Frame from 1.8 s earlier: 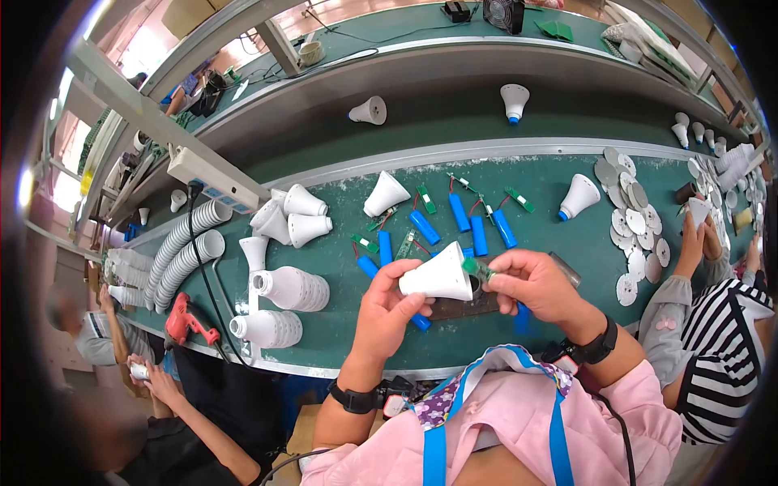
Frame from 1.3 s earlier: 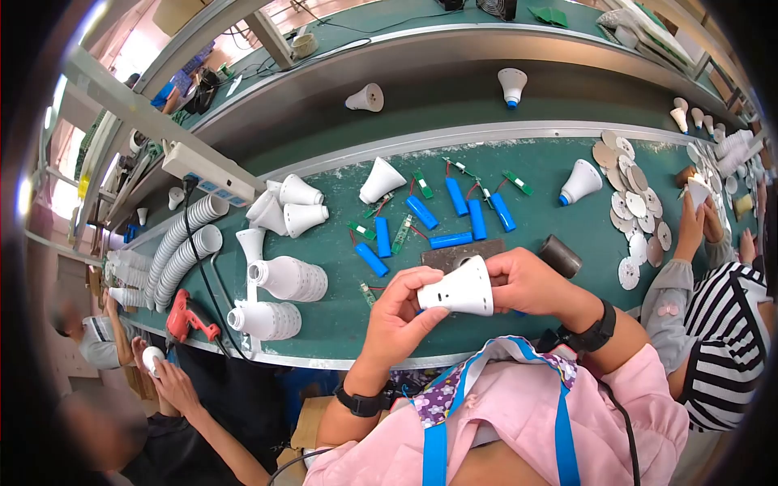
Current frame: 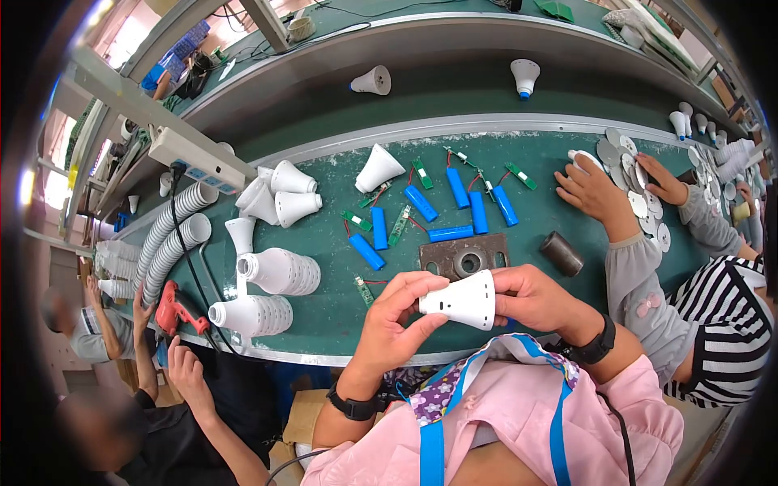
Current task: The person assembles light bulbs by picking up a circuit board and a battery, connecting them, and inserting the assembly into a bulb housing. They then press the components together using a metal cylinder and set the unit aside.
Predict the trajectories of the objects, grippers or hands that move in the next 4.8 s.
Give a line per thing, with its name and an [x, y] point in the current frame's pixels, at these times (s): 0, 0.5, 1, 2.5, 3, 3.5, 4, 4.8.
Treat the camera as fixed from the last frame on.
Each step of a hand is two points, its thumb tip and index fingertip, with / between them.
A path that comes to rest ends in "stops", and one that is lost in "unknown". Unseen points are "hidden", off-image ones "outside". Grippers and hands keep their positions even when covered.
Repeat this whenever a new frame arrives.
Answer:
white bulb housing: [464, 300] [455, 291] [446, 278] [477, 257] [469, 254] [465, 263] [478, 259] [478, 261]
dark metal cylinder: [562, 254] [562, 254] [562, 254] [562, 254] [562, 254] [562, 254] [548, 255] [510, 259]
blue battery: hidden hidden [490, 317] [495, 259] [475, 257] [472, 270] stops
left hand: [444, 319]/[444, 283] [436, 312]/[434, 275] [413, 292]/[416, 272] [470, 280]/[465, 249] [480, 278]/[473, 252] [474, 287]/[462, 245] [475, 260]/[476, 232] [471, 263]/[470, 230]
right hand: [480, 301]/[460, 297] [482, 300]/[461, 299] [462, 297]/[445, 286] [508, 270]/[501, 253] [495, 260]/[484, 246] [500, 272]/[476, 253] [502, 274]/[476, 239] [512, 268]/[499, 231]

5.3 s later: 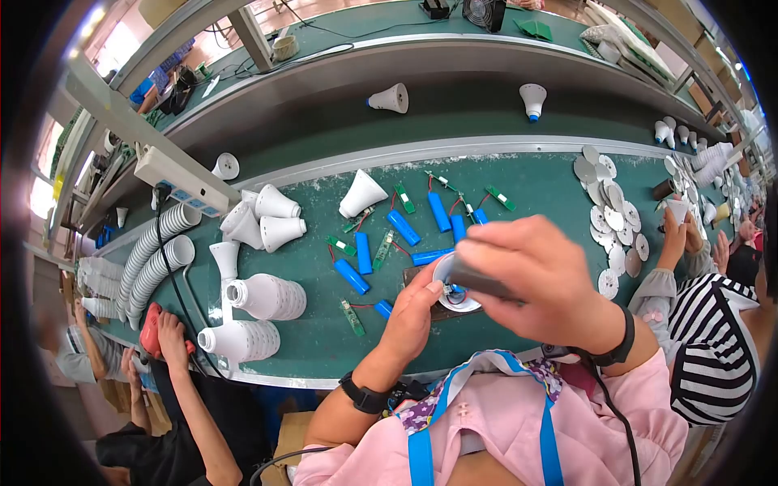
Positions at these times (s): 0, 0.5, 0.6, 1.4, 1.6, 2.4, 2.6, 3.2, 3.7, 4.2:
white bulb housing: [457, 287] [455, 292] [460, 286] [460, 285] [460, 285] [596, 178] [587, 167] [587, 167] hidden hidden
white bulb housing: [362, 193] [362, 193] [362, 193] [362, 190] [360, 191] [373, 226] [377, 239] [482, 312] [474, 323] [443, 302]
dark metal cylinder: [486, 283] [461, 282] [486, 272] [558, 228] [573, 218] stops
green circuit board: [500, 197] [500, 197] [500, 197] [500, 197] [500, 197] [500, 197] [500, 195] [494, 255] [450, 286] [478, 302]
blue battery: [481, 217] [481, 217] [481, 217] [481, 217] [481, 217] [481, 217] [481, 217] hidden hidden [477, 325]
left hand: [439, 283]/[456, 256] [438, 285]/[453, 259] [436, 283]/[453, 258] [362, 213]/[343, 189] [358, 213]/[341, 191] [367, 250]/[349, 224] [370, 266]/[353, 236] [484, 290]/[484, 270] [465, 300]/[453, 276] [434, 327]/[416, 296]
right hand: [482, 283]/[472, 252] [486, 297]/[455, 268] [489, 286]/[472, 246] [507, 197]/[507, 182] [468, 283]/[455, 224] [540, 188]/[551, 167] [507, 206]/[507, 189] [486, 270]/[503, 261] [476, 287]/[461, 279] [484, 296]/[469, 294]

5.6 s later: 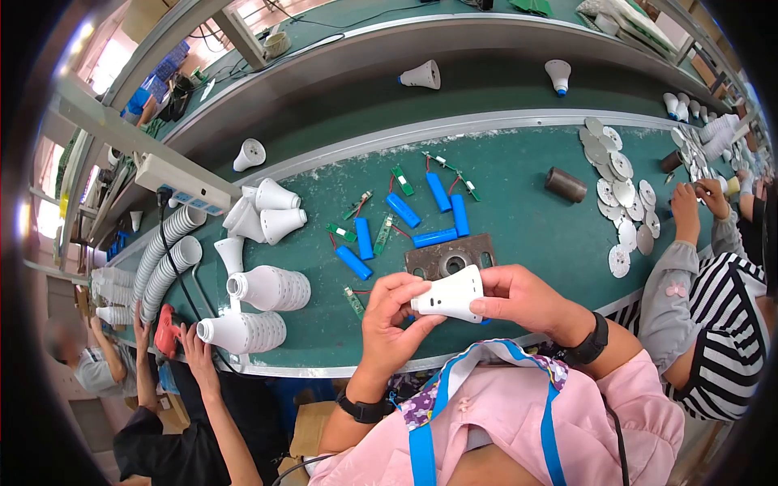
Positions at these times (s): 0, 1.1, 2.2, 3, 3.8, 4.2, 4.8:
white bulb housing: [453, 295] [414, 269] [458, 266] [450, 263] [460, 259] [455, 264] [454, 267]
dark metal cylinder: [565, 185] [565, 185] [565, 185] [565, 185] [529, 236] [482, 253] [465, 252]
blue battery: [485, 321] hidden [460, 271] hidden [458, 264] [454, 271] [455, 271]
left hand: [440, 317]/[428, 285] [379, 286]/[384, 269] [467, 280]/[449, 247] [454, 268]/[453, 235] [455, 268]/[458, 238] [456, 268]/[455, 236] [442, 273]/[454, 238]
right hand: [472, 303]/[450, 293] [462, 288]/[467, 271] [479, 270]/[476, 261] [470, 274]/[467, 259] [526, 250]/[510, 198] [487, 269]/[456, 233] [481, 268]/[448, 234]

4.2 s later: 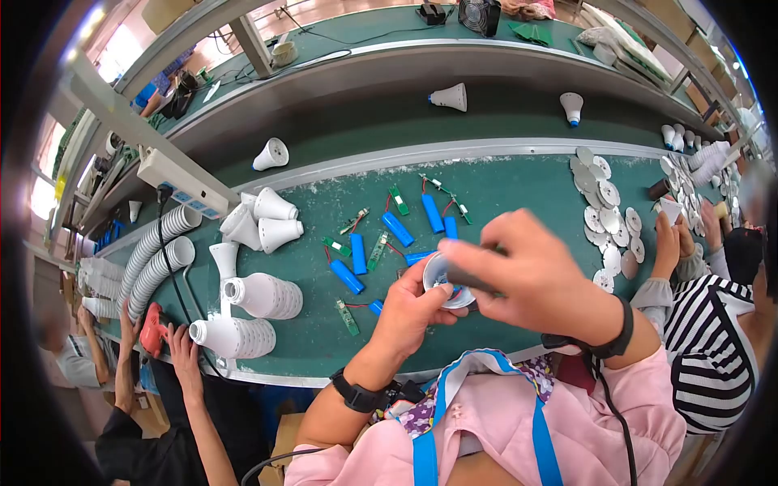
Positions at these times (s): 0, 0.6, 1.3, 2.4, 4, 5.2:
white bulb housing: [449, 282] [447, 284] [453, 278] [582, 214] [588, 211] [588, 211]
dark metal cylinder: [477, 272] [460, 270] [522, 244] [538, 263] stops
blue battery: [446, 289] [448, 289] [461, 277] stops
bunch of blue batteries with boards: [441, 222] [441, 222] [441, 222] [441, 222] [426, 216] [681, 194]
left hand: [450, 286]/[449, 256] [436, 290]/[448, 258] [384, 303]/[384, 272] [391, 301]/[357, 269] [379, 250]/[372, 238] [369, 267]/[348, 245]
right hand: [480, 287]/[454, 252] [474, 286]/[446, 253] [517, 261]/[510, 214] [586, 205]/[583, 198] [415, 228]/[410, 219] [692, 172]/[697, 174]

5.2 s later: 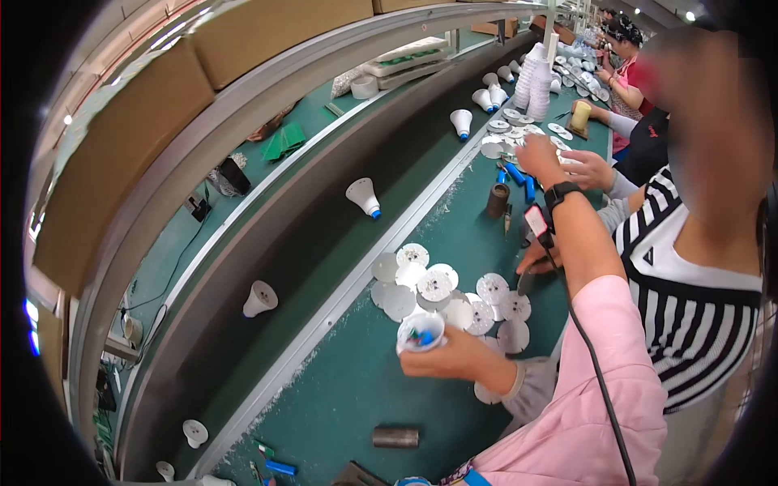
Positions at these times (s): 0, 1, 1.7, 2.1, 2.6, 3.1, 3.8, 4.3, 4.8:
blue battery: [281, 467] [281, 455] [287, 474] outside hidden hidden hidden outside hidden
green circuit board: [271, 441] [271, 441] [282, 448] [296, 472] outside outside outside [323, 476] [309, 475]
bunch of blue batteries with boards: [519, 177] [501, 221] stops
white bulb housing: hidden outside outside outside outside outside outside [287, 469] [288, 473]
white bulb housing: hidden hidden hidden hidden hidden hidden outside [295, 472] [295, 476]
left hand: outside/[273, 481] outside/[268, 479] outside outside outside outside outside [268, 479]/[269, 472] [266, 484]/[272, 478]
right hand: [514, 143]/[522, 135] [293, 457]/[281, 443] [298, 457]/[284, 443] [299, 481]/[288, 478] outside outside outside [333, 481]/[333, 475] unknown

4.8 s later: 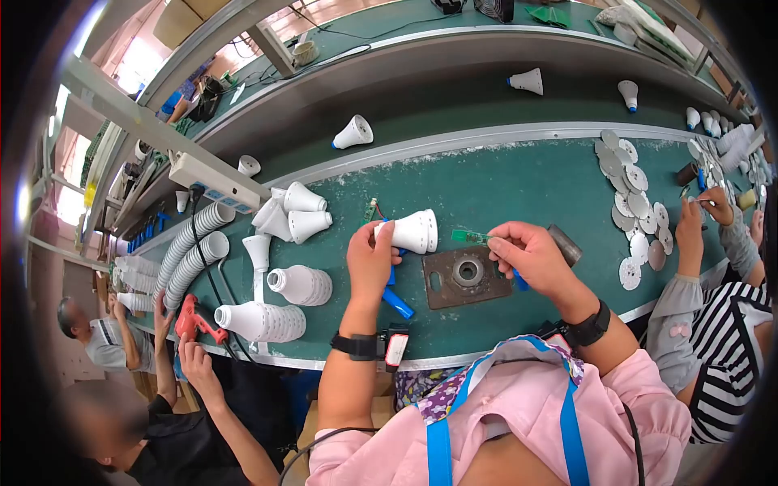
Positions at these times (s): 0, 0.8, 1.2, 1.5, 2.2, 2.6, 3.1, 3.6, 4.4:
blue battery: hidden hidden [512, 295] [508, 308] [499, 312] [501, 311] [509, 322] [503, 318] [493, 257]
green circuit board: [471, 230] [441, 217] hidden hidden hidden hidden hidden hidden hidden
white bulb housing: [406, 232] [385, 231] [437, 267] [458, 284] [462, 290] [462, 291] [465, 296] [457, 283] [443, 274]
white bulb housing: [430, 231] [453, 209] [459, 201] stops
left hand: [385, 220]/[388, 223] [357, 231]/[369, 232] [413, 282]/[408, 253] [442, 304]/[434, 269] [446, 308]/[441, 273] [448, 311]/[443, 273] [449, 316]/[444, 275] [438, 303]/[426, 279] [407, 279]/[420, 273]

